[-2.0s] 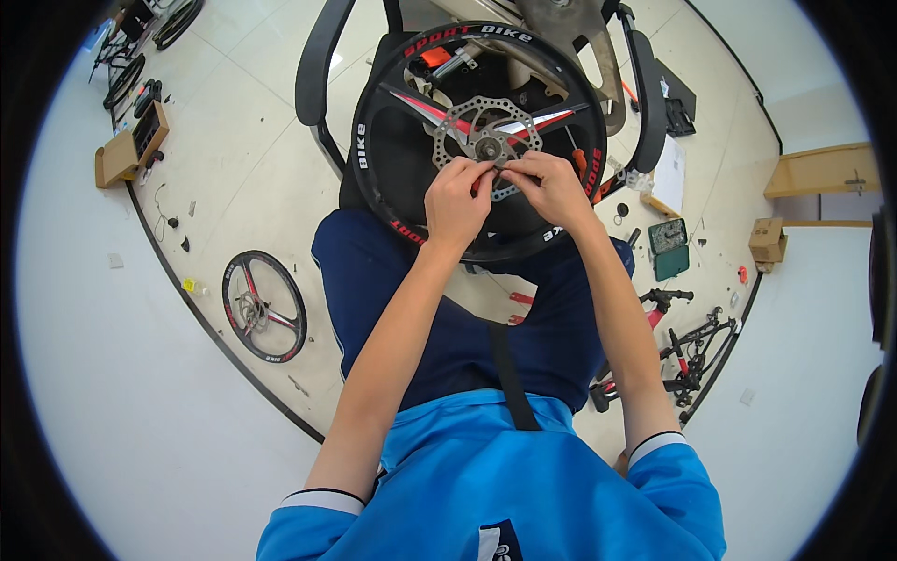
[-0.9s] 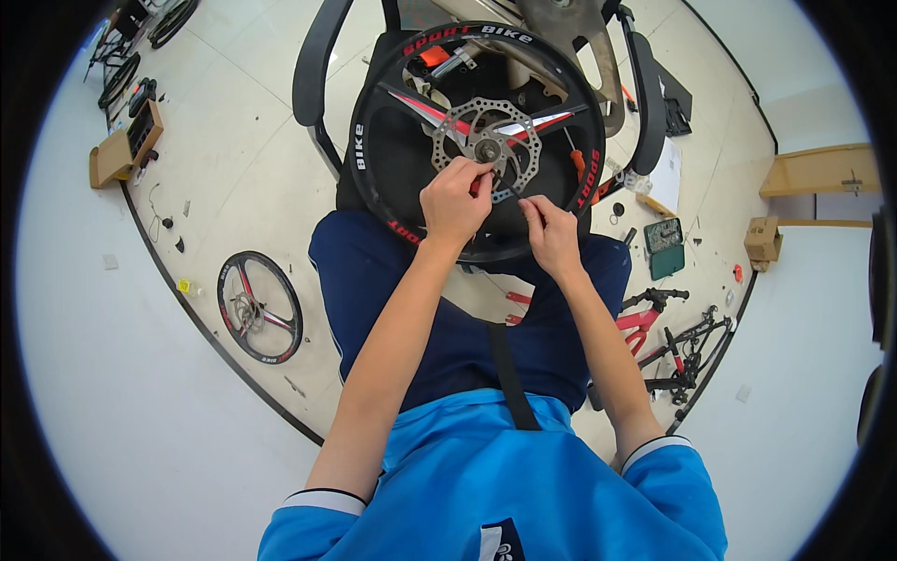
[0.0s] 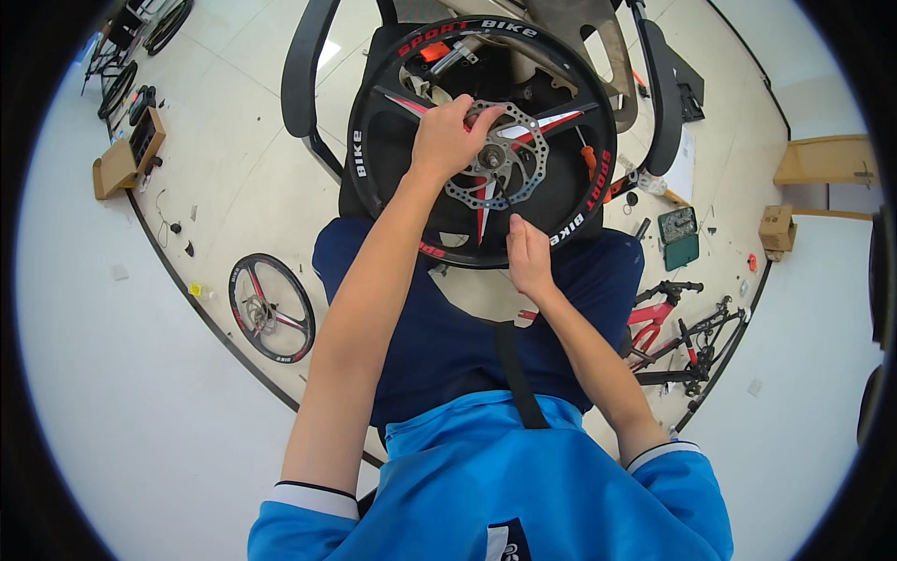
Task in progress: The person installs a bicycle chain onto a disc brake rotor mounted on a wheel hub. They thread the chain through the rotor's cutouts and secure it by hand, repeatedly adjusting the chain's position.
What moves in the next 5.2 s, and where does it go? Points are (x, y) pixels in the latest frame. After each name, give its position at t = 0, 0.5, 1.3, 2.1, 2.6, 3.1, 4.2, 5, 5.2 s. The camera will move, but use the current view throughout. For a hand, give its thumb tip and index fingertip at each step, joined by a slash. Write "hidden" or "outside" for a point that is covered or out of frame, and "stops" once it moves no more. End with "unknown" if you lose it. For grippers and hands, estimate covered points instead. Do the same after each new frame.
small rotor bolt: hidden hidden hidden hidden hidden hidden (541, 149) (485, 166) (484, 166)
left hand: (501, 110)/(470, 121) (499, 108)/(467, 120) (455, 173)/(460, 177) (438, 133)/(452, 141) (464, 107)/(461, 123) (468, 185)/(461, 185) (434, 255)/(437, 252) (435, 247)/(436, 246) (435, 246)/(436, 245)
right hand: (513, 216)/(510, 238) (507, 211)/(502, 240) (503, 84)/(530, 96) (482, 82)/(512, 89) (517, 109)/(534, 132) (576, 195)/(572, 209) (540, 151)/(546, 145) (488, 174)/(499, 166) (486, 173)/(500, 165)

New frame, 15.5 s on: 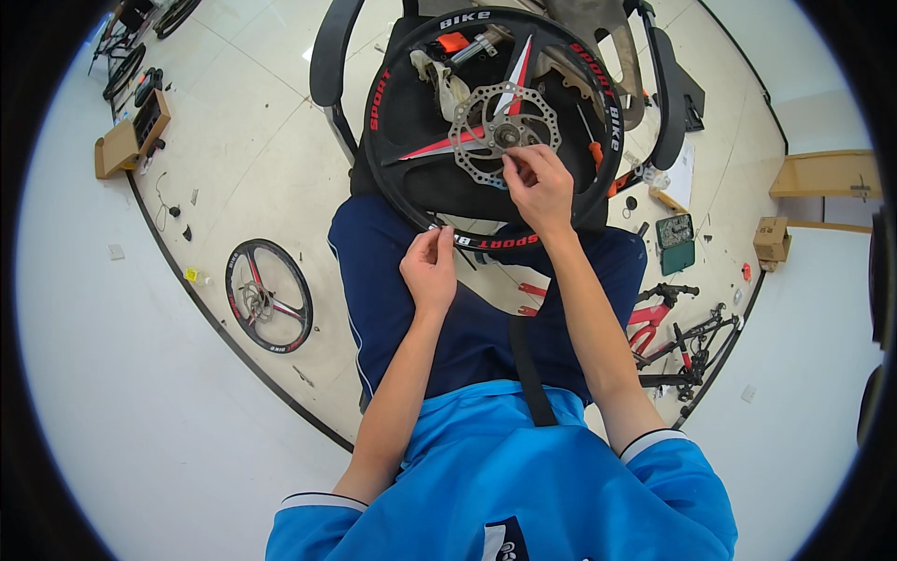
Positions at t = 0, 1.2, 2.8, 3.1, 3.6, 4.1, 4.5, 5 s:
left hand: (449, 230)/(450, 233) (516, 100)/(471, 91) (512, 111)/(461, 108) (512, 111)/(460, 108) unknown
right hand: (506, 161)/(510, 154) (559, 126)/(546, 122) (521, 152)/(523, 144) (517, 149)/(526, 149) (520, 152)/(521, 143) (518, 150)/(527, 148) (515, 154)/(525, 152) (523, 154)/(538, 157)

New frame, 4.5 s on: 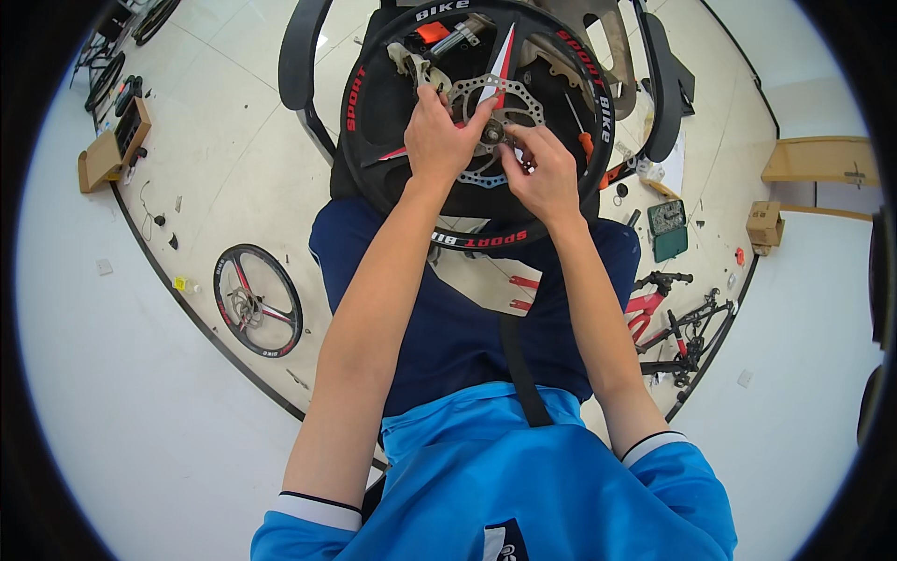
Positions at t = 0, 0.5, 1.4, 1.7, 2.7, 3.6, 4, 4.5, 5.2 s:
black hex key: hidden hidden (536, 214) (530, 210) (526, 175) (533, 187) (518, 170) (524, 169) (534, 172)
left hand: (496, 103)/(442, 103) (416, 81)/(404, 93) (523, 202)/(540, 177) (517, 192)/(533, 171) (510, 166)/(518, 154) (511, 174)/(527, 154) (522, 161)/(522, 146) stops
right hand: (501, 149)/(512, 146) (509, 149)/(525, 151) (520, 183)/(521, 155) (520, 172)/(519, 150) (513, 159)/(512, 141) (510, 163)/(513, 146) (511, 153)/(517, 143) (518, 154)/(518, 144) (508, 157)/(523, 162)

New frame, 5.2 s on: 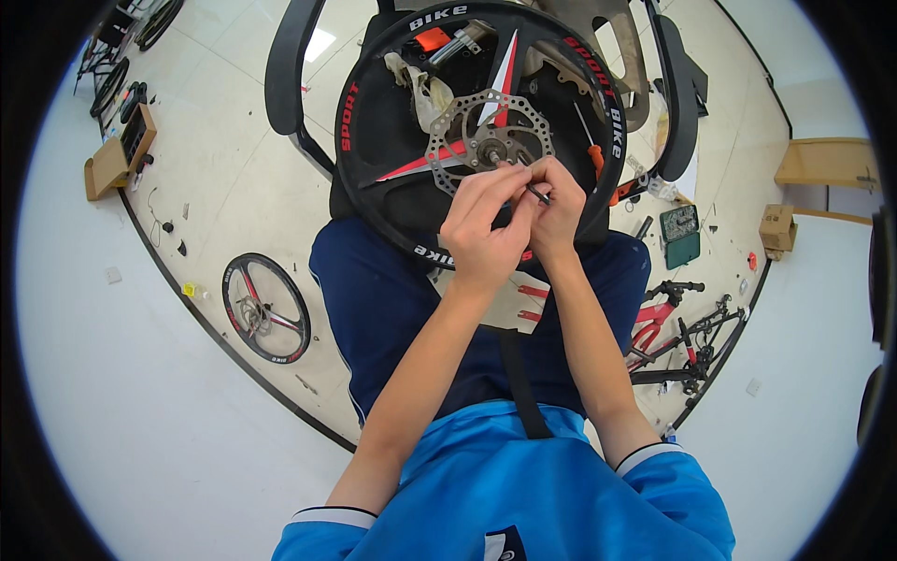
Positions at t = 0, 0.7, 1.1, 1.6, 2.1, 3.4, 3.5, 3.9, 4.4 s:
black hex key: (538, 195) (539, 233) (532, 243) (562, 135) (553, 130) (521, 171) (523, 171) (525, 170) (552, 179)
left hand: (522, 189)/(526, 172) (525, 221)/(525, 213) (516, 258)/(510, 244) (435, 212)/(440, 212) (448, 221)/(455, 225) (486, 185)/(486, 170) (486, 184)/(486, 169) (490, 177)/(488, 166) (492, 178)/(492, 165)
right hand: (511, 176)/(527, 183) (514, 209)/(524, 195) (535, 244)/(534, 233) (557, 153)/(560, 156) (548, 135)/(552, 131) (494, 172)/(498, 175) (494, 172)/(497, 175) (501, 170)/(503, 180) (532, 170)/(522, 169)

